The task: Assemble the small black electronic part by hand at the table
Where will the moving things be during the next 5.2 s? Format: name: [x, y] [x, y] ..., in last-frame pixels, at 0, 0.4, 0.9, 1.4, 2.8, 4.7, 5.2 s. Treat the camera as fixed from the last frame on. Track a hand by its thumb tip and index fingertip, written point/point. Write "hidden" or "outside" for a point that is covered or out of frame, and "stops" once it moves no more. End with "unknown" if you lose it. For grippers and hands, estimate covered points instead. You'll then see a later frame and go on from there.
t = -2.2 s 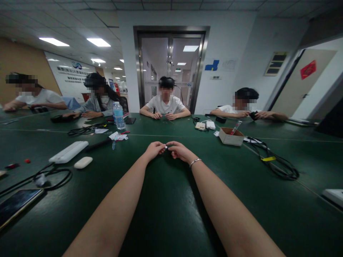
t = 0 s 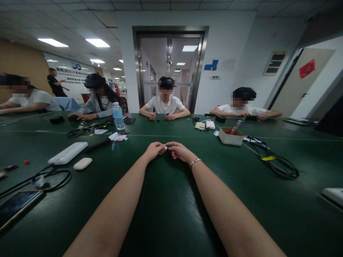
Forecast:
small black electronic part: [167, 148] [167, 148] [167, 148] [167, 148] [168, 147] hidden [176, 154]

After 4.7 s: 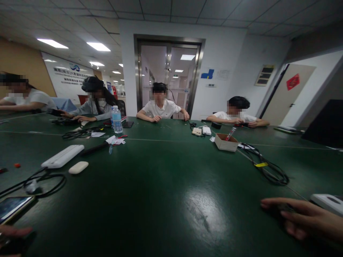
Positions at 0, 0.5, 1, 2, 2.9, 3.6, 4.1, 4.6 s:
small black electronic part: hidden [174, 159] [168, 154] [169, 155] [167, 155] [165, 155] [165, 155] [168, 153]

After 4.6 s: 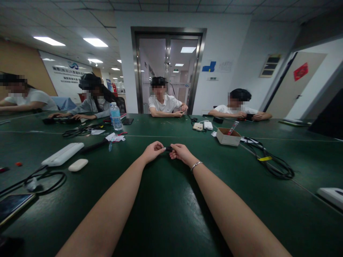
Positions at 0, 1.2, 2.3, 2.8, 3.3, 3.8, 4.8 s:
right hand: [171, 145]/[171, 148] [170, 152]/[169, 146] [170, 148]/[169, 146] [171, 149]/[169, 146] [170, 149]/[168, 146] stops

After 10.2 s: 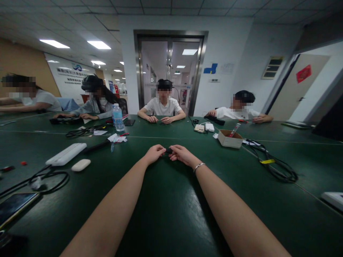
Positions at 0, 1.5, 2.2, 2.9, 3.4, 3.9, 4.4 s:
right hand: [170, 149]/[170, 148] [170, 151]/[169, 147] [169, 153]/[170, 145] [169, 151]/[170, 145] [169, 151]/[170, 146] [169, 151]/[169, 145] [170, 157]/[166, 150]

